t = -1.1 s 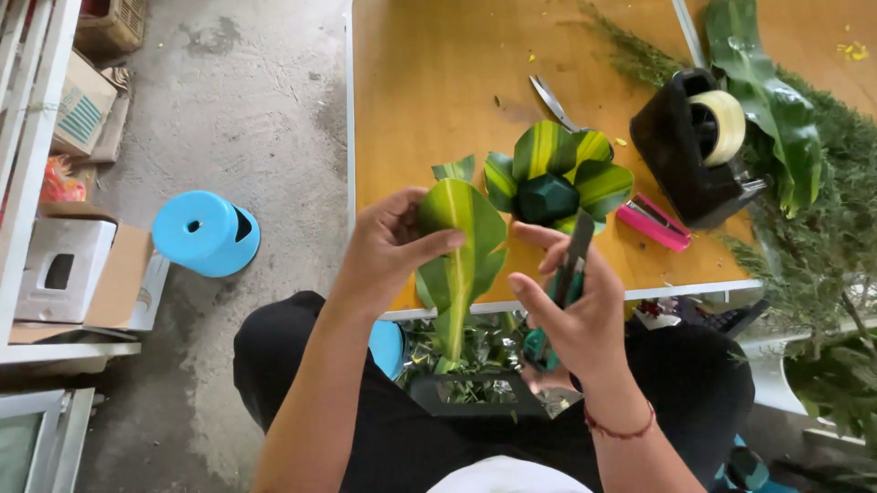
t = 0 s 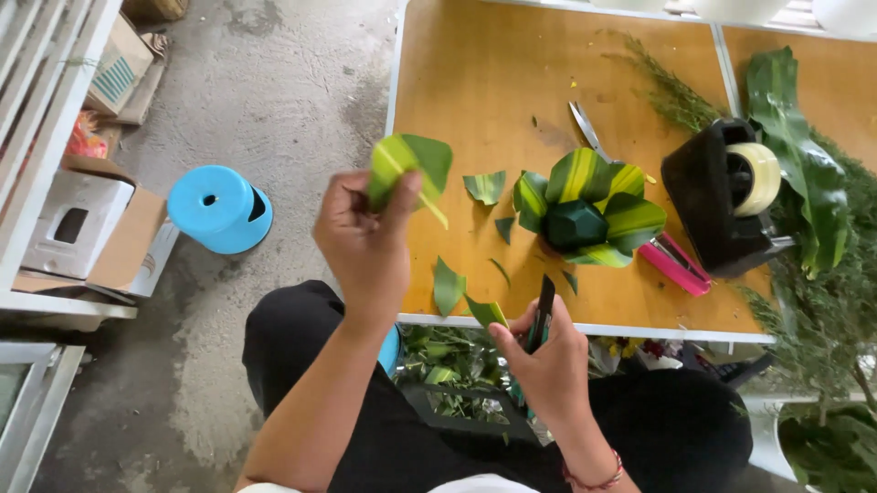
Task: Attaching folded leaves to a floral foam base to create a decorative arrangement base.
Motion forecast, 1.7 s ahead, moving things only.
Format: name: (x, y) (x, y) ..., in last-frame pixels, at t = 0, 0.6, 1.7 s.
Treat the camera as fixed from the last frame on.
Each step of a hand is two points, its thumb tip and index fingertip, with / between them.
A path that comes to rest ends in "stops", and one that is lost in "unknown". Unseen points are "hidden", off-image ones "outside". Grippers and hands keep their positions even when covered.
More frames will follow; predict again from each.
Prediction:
striped green and yellow leaf: (411, 170) (510, 232) (526, 263)
teal and black utility knife: (537, 333) (524, 333) (536, 376)
left hand: (413, 181)/(392, 200) (511, 250)/(490, 243) (531, 276)/(521, 262)
right hand: (493, 328)/(525, 334) (515, 316)/(511, 330) (517, 314)/(508, 333)

